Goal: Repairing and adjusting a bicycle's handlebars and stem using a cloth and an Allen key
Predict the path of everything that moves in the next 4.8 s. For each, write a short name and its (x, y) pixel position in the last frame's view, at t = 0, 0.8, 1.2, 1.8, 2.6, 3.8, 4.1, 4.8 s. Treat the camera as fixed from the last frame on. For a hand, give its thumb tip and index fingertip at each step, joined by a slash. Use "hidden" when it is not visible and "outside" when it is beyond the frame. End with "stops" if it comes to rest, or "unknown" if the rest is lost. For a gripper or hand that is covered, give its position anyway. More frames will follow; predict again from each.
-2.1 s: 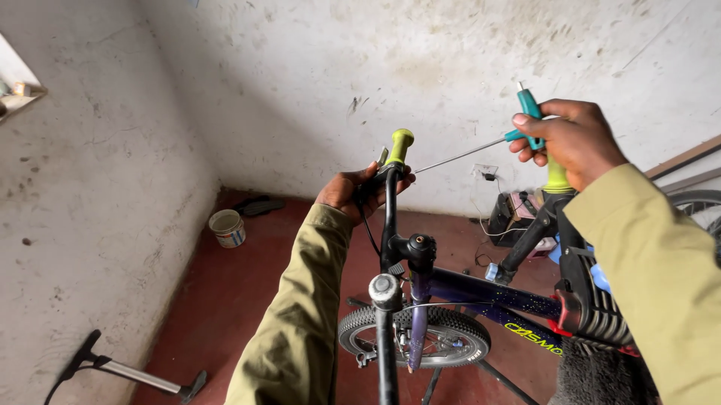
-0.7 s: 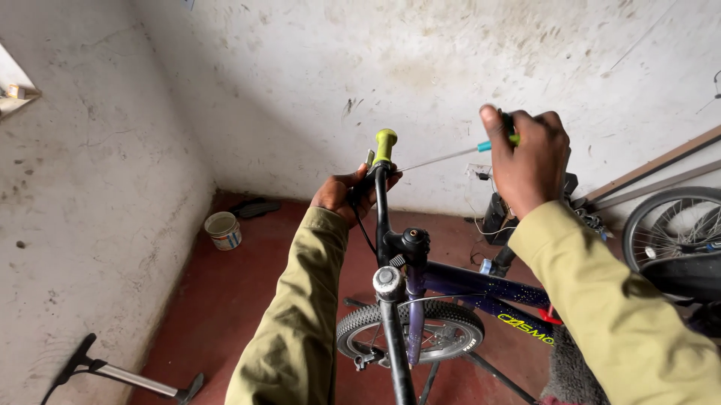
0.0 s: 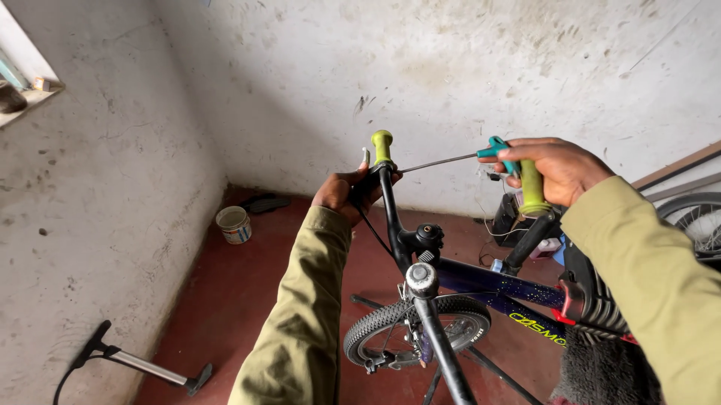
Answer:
teal T-handle Allen key: (487, 153) (448, 148) (433, 146) (465, 112) (483, 256) (335, 229) (461, 234) (442, 230)
lime green handlebar grip: (532, 187) (461, 164) (471, 168) (463, 143) (560, 330) (382, 290) hidden hidden
lime green handlebar grip: (382, 147) (351, 169) (335, 179) (324, 182) (290, 351) (485, 358) (499, 382) (481, 346)
silver and black brake lever: (365, 177) (349, 201) (339, 210) (333, 212) (371, 333) (506, 313) (519, 302) (519, 330)
black bicycle handlebar with bell: (401, 244) (429, 268) (425, 268) (422, 266) (435, 277) (472, 241) (469, 240) (471, 221)
left hand: (367, 164)/(382, 168) (353, 180)/(360, 182) (344, 188)/(346, 191) (336, 200)/(339, 193) (242, 299)/(320, 292) (401, 214)/(393, 245) (511, 254)/(486, 270) (494, 234)/(454, 239)
right hand: (497, 159)/(492, 152) (454, 140)/(458, 135) (436, 123)/(440, 127) (477, 84)/(475, 102) (455, 282)/(453, 271) (495, 281)/(493, 278) (509, 267)/(504, 264) (513, 286)/(519, 268)

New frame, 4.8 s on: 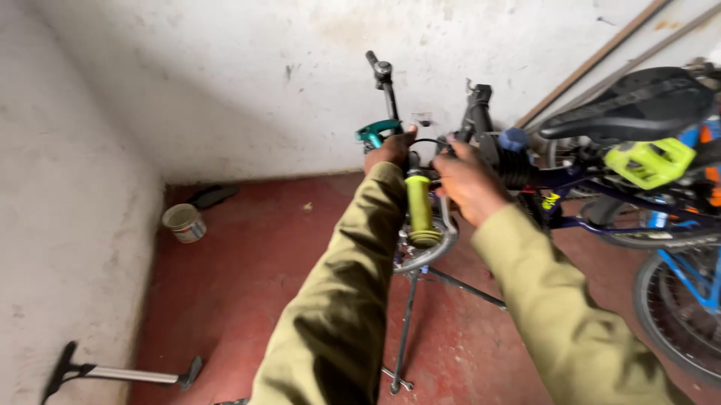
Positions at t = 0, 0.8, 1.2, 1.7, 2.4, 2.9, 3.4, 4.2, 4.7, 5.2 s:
lime green handlebar grip: (420, 210) (420, 218) (411, 223) (420, 236) (412, 249) (418, 252) (418, 257) (428, 258) (431, 241) (501, 319)
silver and black brake lever: (444, 191) (439, 198) (430, 205) (433, 214) (432, 220) (435, 219) (436, 229) (446, 225) (465, 214) (465, 214)
left hand: (415, 129)/(388, 148) (418, 129)/(387, 151) (415, 128)/(390, 148) (411, 129)/(386, 152) (417, 123)/(386, 151) (413, 125)/(386, 156) (410, 124)/(390, 156) (412, 124)/(394, 150) (419, 130)/(408, 142) (413, 125)/(408, 141)
right hand: (432, 157)/(437, 148) (440, 150)/(443, 157) (432, 174)/(426, 175) (413, 178)/(409, 183) (430, 183)/(430, 190) (426, 184)/(426, 183) (432, 199)/(431, 203) (430, 187)/(439, 193) (441, 227)/(422, 243) (496, 302)/(478, 322)

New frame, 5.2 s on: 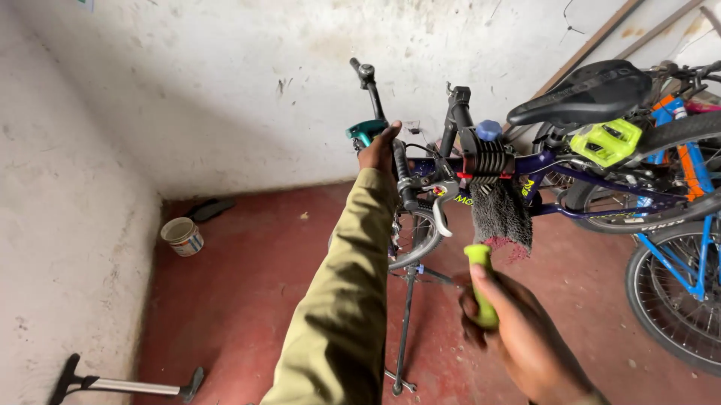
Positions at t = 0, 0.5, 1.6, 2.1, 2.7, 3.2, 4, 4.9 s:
teal T-handle Allen key: (365, 137) (359, 162) (375, 149) (385, 143) (391, 140) (392, 130) (404, 128) (339, 262)
silver and black brake lever: (443, 197) (417, 228) (416, 225) (433, 228) (456, 227) (452, 228) (497, 291) (458, 336)
black bicycle handlebar with bell: (383, 124) (385, 138) (381, 133) (380, 129) (381, 131) (380, 128) (386, 134) (378, 151)
left hand: (398, 124)/(396, 140) (419, 150)/(406, 169) (399, 158)/(393, 166) (410, 150)/(399, 161) (416, 145)/(410, 157) (416, 145)/(402, 159) (433, 141)/(427, 154) (365, 247)/(367, 246)
right hand: (477, 271)/(463, 291) (430, 204)/(421, 213) (418, 197)/(418, 204) (427, 190)/(430, 219) (448, 186)/(444, 212) (440, 189)/(435, 198) (482, 252)/(480, 261) (462, 302)/(450, 312)

